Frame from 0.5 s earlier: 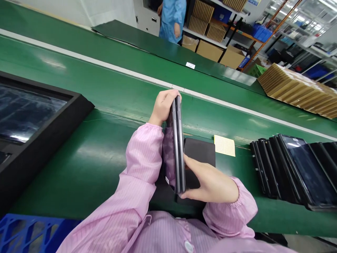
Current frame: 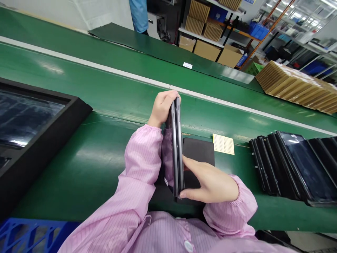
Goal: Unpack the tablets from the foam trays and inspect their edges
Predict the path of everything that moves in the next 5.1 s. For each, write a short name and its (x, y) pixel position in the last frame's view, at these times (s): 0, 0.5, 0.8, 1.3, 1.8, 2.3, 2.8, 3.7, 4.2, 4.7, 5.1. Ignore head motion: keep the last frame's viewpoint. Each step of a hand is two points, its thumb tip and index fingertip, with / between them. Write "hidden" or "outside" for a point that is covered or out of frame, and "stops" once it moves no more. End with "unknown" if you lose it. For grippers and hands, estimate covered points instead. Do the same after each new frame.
dark gray tablet: (173, 148) (173, 150) (172, 154) (171, 154) (169, 155) (171, 156) (172, 158) (178, 149) (177, 146) (176, 143) (175, 144)
dark gray tablet: (180, 148) (180, 150) (179, 154) (179, 153) (176, 154) (178, 155) (179, 157) (189, 149) (190, 145) (189, 140) (188, 140)
left hand: (180, 86)/(178, 106) (182, 89)/(180, 108) (184, 91)/(180, 110) (183, 91)/(180, 110) (181, 92)/(179, 110) (182, 94)/(181, 111) (186, 97)/(182, 113) (186, 96)/(179, 112) (181, 95)/(176, 109) unknown
right hand: (178, 198)/(171, 153) (181, 181)/(169, 161) (178, 181)/(169, 147) (177, 170)/(171, 141) (174, 175)/(169, 140) (178, 185)/(169, 141) (175, 188)/(172, 143) (179, 179)/(176, 146) (190, 167)/(186, 168) (191, 154)/(179, 161) (192, 156)/(177, 159)

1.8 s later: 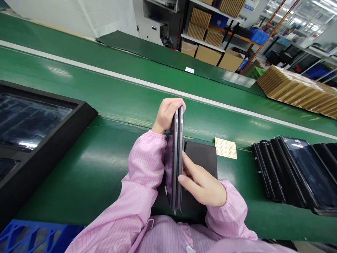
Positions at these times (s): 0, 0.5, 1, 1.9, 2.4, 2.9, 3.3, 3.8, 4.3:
dark gray tablet: (173, 159) (175, 161) (176, 162) (181, 153) (181, 151) (179, 147) (179, 148) (180, 149) (179, 152)
dark gray tablet: (180, 158) (182, 159) (183, 161) (192, 153) (193, 150) (192, 144) (192, 144) (191, 147) (188, 151)
right hand: (178, 179)/(173, 144) (182, 190)/(173, 145) (178, 193)/(175, 147) (182, 183)/(179, 150) (194, 172)/(189, 172) (195, 159)/(182, 165) (195, 160)/(180, 163) (194, 163)/(179, 165) (187, 150)/(178, 155)

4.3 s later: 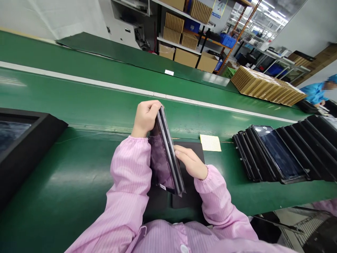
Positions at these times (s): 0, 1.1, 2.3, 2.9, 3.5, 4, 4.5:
dark gray tablet: (164, 153) (162, 174) (170, 199) (175, 212) (174, 202) (171, 180) (170, 186)
dark gray tablet: (173, 151) (170, 173) (177, 199) (183, 211) (181, 202) (177, 184) (177, 188)
left hand: (159, 104)/(161, 114) (175, 111)/(174, 128) (183, 174)/(191, 141) (190, 187)/(197, 155) (182, 175)/(189, 142) (178, 165)/(185, 138) (175, 142)/(188, 129)
right hand: (172, 149)/(163, 157) (171, 164)/(165, 138) (178, 162)/(178, 156) (185, 169)/(191, 170) (172, 179)/(183, 160) (173, 203)/(179, 155) (187, 164)/(183, 152)

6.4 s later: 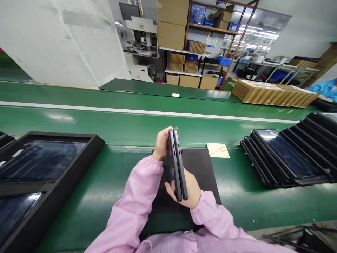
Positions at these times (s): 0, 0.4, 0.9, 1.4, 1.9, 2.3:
dark gray tablet: (174, 165) (174, 165) (173, 173) (173, 185) (171, 189) (168, 172)
dark gray tablet: (180, 164) (180, 164) (180, 172) (180, 184) (174, 184) (170, 169)
left hand: (167, 131)/(173, 140) (166, 130)/(172, 140) (166, 135)/(174, 144) (160, 149)/(170, 153) (149, 178)/(154, 170) (162, 189)/(164, 175)
right hand: (166, 185)/(165, 165) (173, 203)/(179, 160) (180, 205)/(180, 163) (190, 200)/(178, 173) (185, 175)/(178, 175) (185, 163)/(184, 157)

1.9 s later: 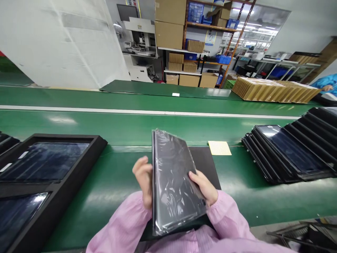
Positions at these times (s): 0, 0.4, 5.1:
dark gray tablet: (174, 186) (170, 170) (172, 165)
dark gray tablet: (177, 181) (172, 167) (206, 160)
left hand: (152, 175)/(156, 167) (164, 187)/(166, 173) (158, 189)/(158, 180)
right hand: (188, 171)/(180, 173) (187, 161)/(186, 155) (125, 230)/(146, 235)

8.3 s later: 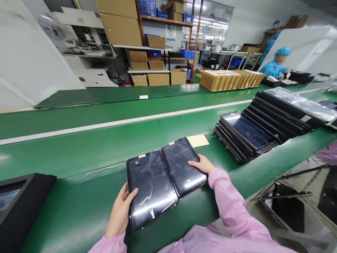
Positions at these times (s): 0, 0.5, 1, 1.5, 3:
dark gray tablet: (151, 188) (143, 202) (164, 175) (186, 148) (247, 124)
dark gray tablet: (184, 166) (161, 181) (173, 162) (185, 143) (248, 120)
left hand: (139, 187)/(136, 181) (135, 181)/(142, 178) unknown
right hand: (187, 162)/(191, 161) (168, 168)/(172, 167) (180, 170)/(188, 157) (216, 160)/(214, 157) (268, 135)/(275, 140)

